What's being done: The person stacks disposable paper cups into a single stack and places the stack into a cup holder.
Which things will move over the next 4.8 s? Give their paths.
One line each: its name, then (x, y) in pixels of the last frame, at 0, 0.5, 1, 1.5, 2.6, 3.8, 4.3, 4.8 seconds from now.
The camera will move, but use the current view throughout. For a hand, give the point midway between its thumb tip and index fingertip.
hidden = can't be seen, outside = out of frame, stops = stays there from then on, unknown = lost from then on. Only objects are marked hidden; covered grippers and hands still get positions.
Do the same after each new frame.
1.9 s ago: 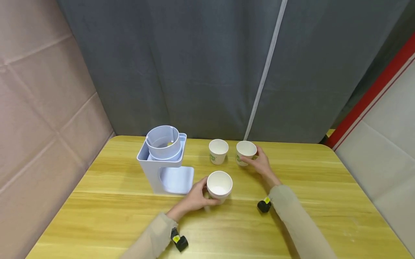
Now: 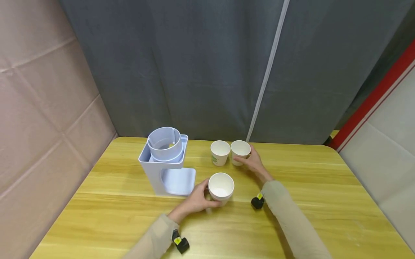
white paper cup with green logo: (240, 153) (248, 153) (259, 154) (258, 159) (236, 168) (223, 181) (221, 184) (221, 185)
right hand: (239, 152) (247, 152) (258, 153) (257, 159) (234, 168) (219, 181) stops

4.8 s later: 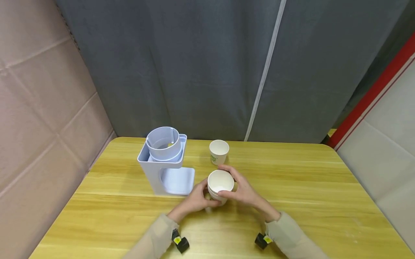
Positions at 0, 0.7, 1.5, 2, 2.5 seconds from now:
right hand: (218, 181) (216, 184) (230, 165) (234, 153) (232, 147)

